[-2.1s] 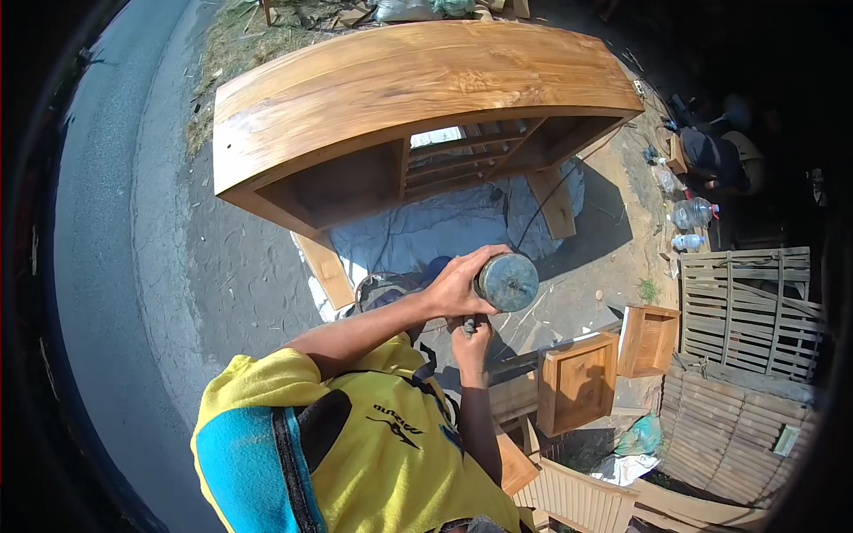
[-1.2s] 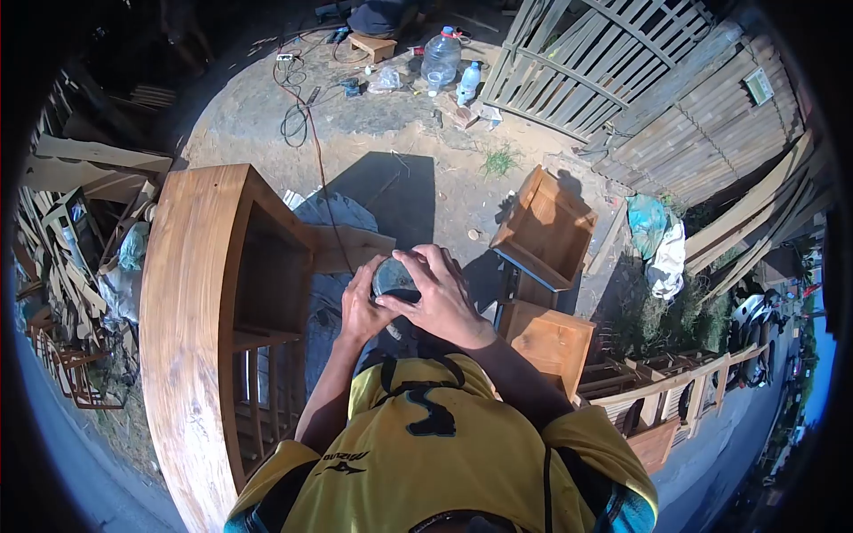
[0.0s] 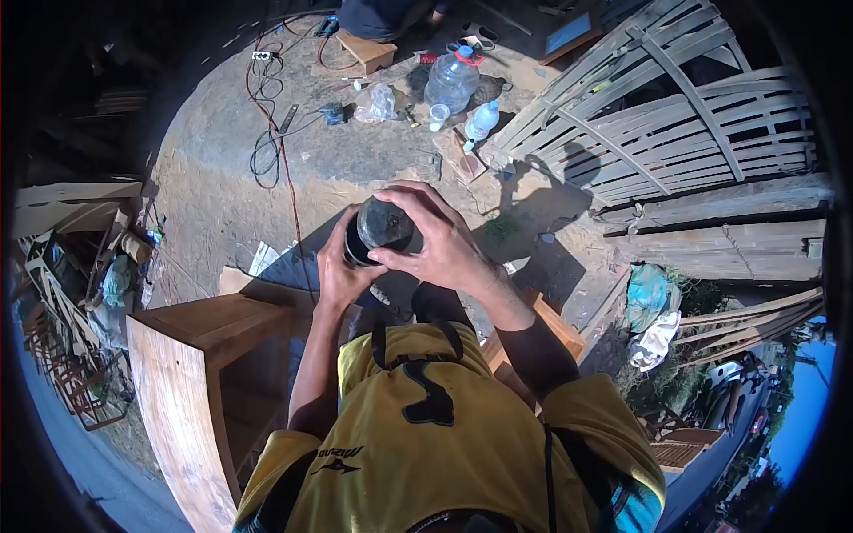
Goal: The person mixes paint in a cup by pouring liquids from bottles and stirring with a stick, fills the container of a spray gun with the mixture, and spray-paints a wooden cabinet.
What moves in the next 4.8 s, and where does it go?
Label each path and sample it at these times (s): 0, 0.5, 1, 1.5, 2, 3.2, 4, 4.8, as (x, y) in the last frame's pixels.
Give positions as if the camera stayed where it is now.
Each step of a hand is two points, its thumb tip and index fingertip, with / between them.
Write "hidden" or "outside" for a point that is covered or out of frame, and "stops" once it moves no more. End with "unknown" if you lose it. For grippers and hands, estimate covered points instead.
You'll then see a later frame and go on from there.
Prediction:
spray gun with metal paint cup: (371, 256) (428, 153) (417, 149) (409, 147) (399, 150) (405, 146) stops
round gray spray gun lid: (385, 224) (439, 122) (429, 126) (409, 136) (400, 143) (409, 137) stops
small plastic bottle of white liquid: (481, 123) (481, 123) (481, 123) (481, 123) (481, 123) (478, 124) (465, 117) (453, 156)
small light-blue bottle cap: (493, 107) (493, 107) (493, 107) (493, 107) (493, 107) (490, 110) (476, 99) (441, 125)
left hand: (391, 258)/(359, 207) (442, 155)/(427, 121) (431, 149)/(426, 130) (419, 147)/(410, 135) (406, 154)/(400, 146) (422, 121)/(415, 103) (473, 116)/(486, 102) (446, 133)/(451, 126)
right hand: (378, 255)/(382, 193) (444, 146)/(434, 111) (430, 136)/(431, 116) (436, 142)/(447, 128) (480, 137)/(488, 136) (472, 119)/(496, 115) (466, 120)/(481, 101) (450, 160)/(467, 139)

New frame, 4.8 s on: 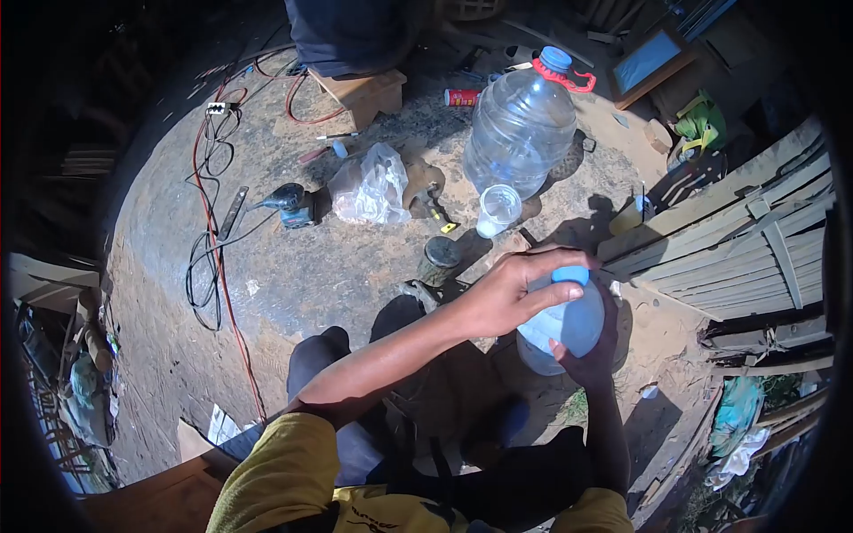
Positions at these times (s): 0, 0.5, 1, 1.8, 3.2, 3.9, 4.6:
small plastic bottle of white liquid: (560, 324) (570, 363) (600, 378) (606, 361) (599, 351) (605, 353) (612, 356)
small light-blue bottle cap: (570, 277) (556, 284) (525, 271) stops
clear plastic mixing cup: (497, 209) (497, 209) (497, 209) (512, 206) (516, 326) stops
left hand: (577, 300)/(585, 263) (566, 299)/(560, 270) (533, 284)/(531, 256) (514, 230)/(510, 183) (512, 349)/(519, 294) (516, 353)/(523, 302) (520, 354)/(525, 301)
right hand: (554, 342)/(602, 284) (561, 384)/(604, 343) (591, 389)/(638, 367) (601, 374)/(644, 339) (598, 381)/(596, 320) (606, 385)/(595, 324) (619, 383)/(599, 328)

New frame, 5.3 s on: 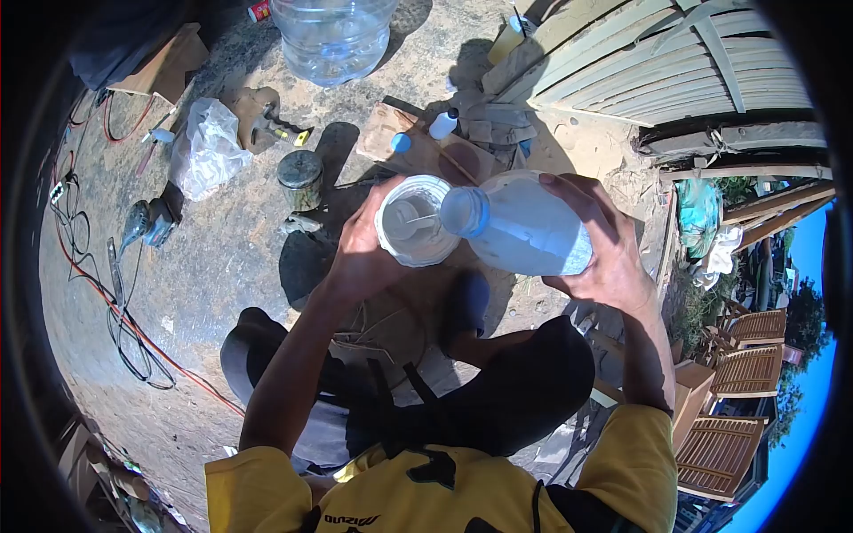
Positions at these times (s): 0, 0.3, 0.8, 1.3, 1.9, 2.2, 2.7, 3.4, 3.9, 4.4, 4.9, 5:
small plastic bottle of white liquid: (530, 224) (543, 224) (551, 225) (542, 222) (528, 240) (547, 167) outside (443, 45) stops
small light-blue bottle cap: (400, 143) (400, 143) (400, 143) (400, 143) (400, 143) (400, 143) (400, 143) (400, 143) (433, 68) outside stops
clear plastic mixing cup: (417, 220) (418, 222) (418, 224) (410, 226) (412, 218) (364, 180) (242, 211) (178, 236) (182, 212) (195, 207) (222, 213) (226, 216)
left hand: (432, 249)/(409, 180) (431, 249)/(410, 181) (435, 250)/(413, 180) (429, 253)/(407, 181) (437, 262)/(412, 170) (404, 207)/(363, 136) (301, 225)/(245, 178) (230, 228)/(173, 210) (233, 207)/(180, 190) (236, 209)/(187, 192) (258, 210)/(218, 199) (262, 216)/(222, 202)
right hand: (553, 262)/(549, 185) (559, 262)/(565, 181) (567, 267)/(535, 189) (559, 266)/(523, 187) (540, 274)/(556, 187) (572, 201)/(599, 114) outside (441, 45)/(483, 33) (395, 150)/(387, 138) outside (462, 2)/outside (463, 2)/outside

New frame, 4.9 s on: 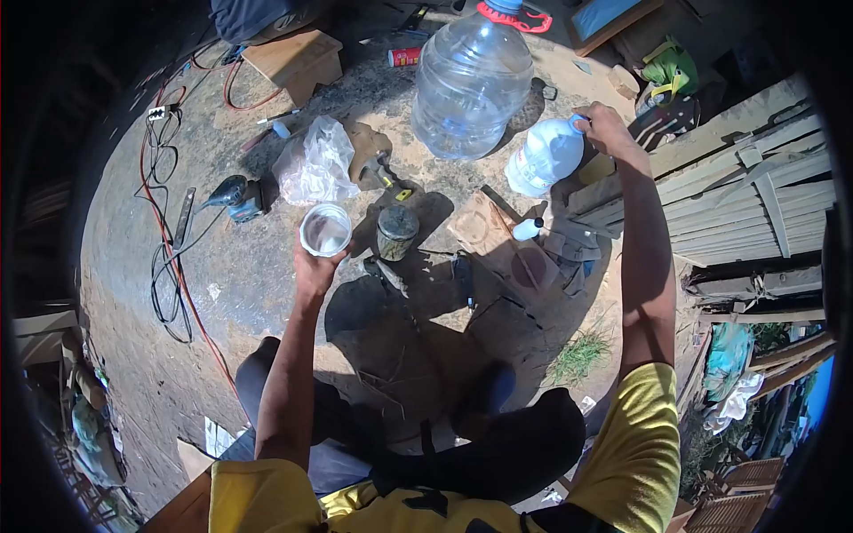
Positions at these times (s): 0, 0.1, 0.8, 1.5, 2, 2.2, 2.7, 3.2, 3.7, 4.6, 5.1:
spray gun with metal paint cup: (392, 247) (392, 247) (392, 247) (340, 322) (260, 247) stops
round gray spray gun lid: (399, 221) (399, 221) (399, 221) (334, 298) (250, 220) stops
large clear jug with red handle: (472, 83) (472, 83) (472, 83) (472, 83) (472, 83) (472, 83) (467, 87) (460, 93) (496, 157) (590, 364) (595, 371)
wide blue jug cap: (504, 4) (504, 4) (504, 4) (504, 4) (504, 4) (504, 4) (502, 2) (481, 13) (613, 17) (471, 249) (408, 238)
left hand: (353, 242)/(321, 215) (354, 248)/(322, 219) (353, 269)/(330, 230) (190, 255)/(168, 241) (211, 259)/(191, 239) (243, 254)/(223, 224) (286, 229)/(276, 199) (322, 230)/(310, 199) (648, 0)/outside (477, 265)/(467, 229) (385, 287)/(327, 275)
right hand: (575, 125)/(574, 112) (575, 124)/(575, 113) (433, 235)/(443, 217) (362, 357)/(367, 346) (260, 280)/(269, 276) (268, 288)/(276, 278) (471, 37)/(543, 24) (449, 28)/(498, 17) (521, 55)/(562, 38) (647, 347)/(671, 326) (649, 359)/(668, 343)

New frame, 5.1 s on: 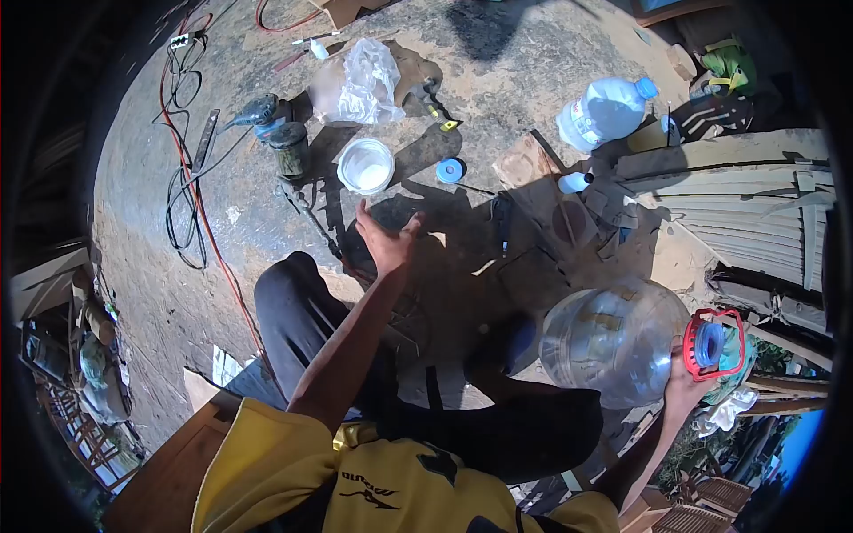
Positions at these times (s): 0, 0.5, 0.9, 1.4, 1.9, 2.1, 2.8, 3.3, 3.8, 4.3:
clear plastic mixing cup: (365, 167) (434, 185) (529, 264) (533, 283) stops
large clear jug with red handle: (620, 342) (616, 341) (612, 357) (623, 353) (638, 354) (638, 356) (642, 361) stops
left hand: (422, 218)/(360, 200) (446, 204)/(433, 164) (524, 284)/(529, 233) (529, 302)/(540, 251) (528, 303)/(535, 249) (527, 305)/(536, 250) (533, 309)/(542, 259) (532, 312)/(542, 257) stops
right hand: (678, 344)/(698, 333) (632, 332)/(655, 298) (624, 315)/(616, 296) (580, 330)/(593, 302) (564, 330)/(583, 304) (566, 330)/(584, 308) stops

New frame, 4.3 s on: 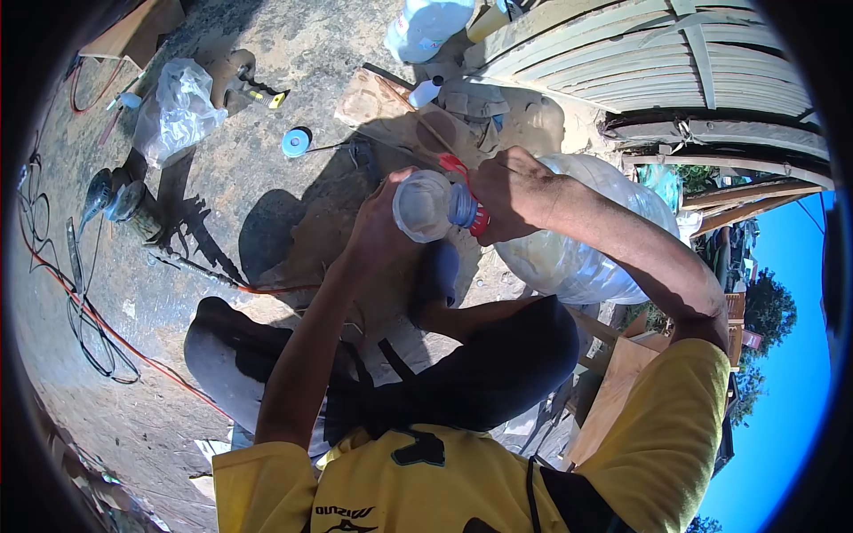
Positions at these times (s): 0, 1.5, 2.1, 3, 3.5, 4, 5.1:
clear plastic mixing cup: (422, 207) (217, 187) (209, 230) (234, 173) (238, 172) hidden (307, 96)
large clear jug with red handle: (580, 229) (484, 68) outside outside stops
thin wooden stirring stick: (417, 116) (417, 116) (417, 116) (417, 116) (417, 116) (417, 116) (386, 64)
left hand: (436, 231)/(415, 173) (258, 192)/(192, 163) (249, 222)/(176, 215) (267, 171)/(220, 158) (272, 172)/(225, 158) unknown

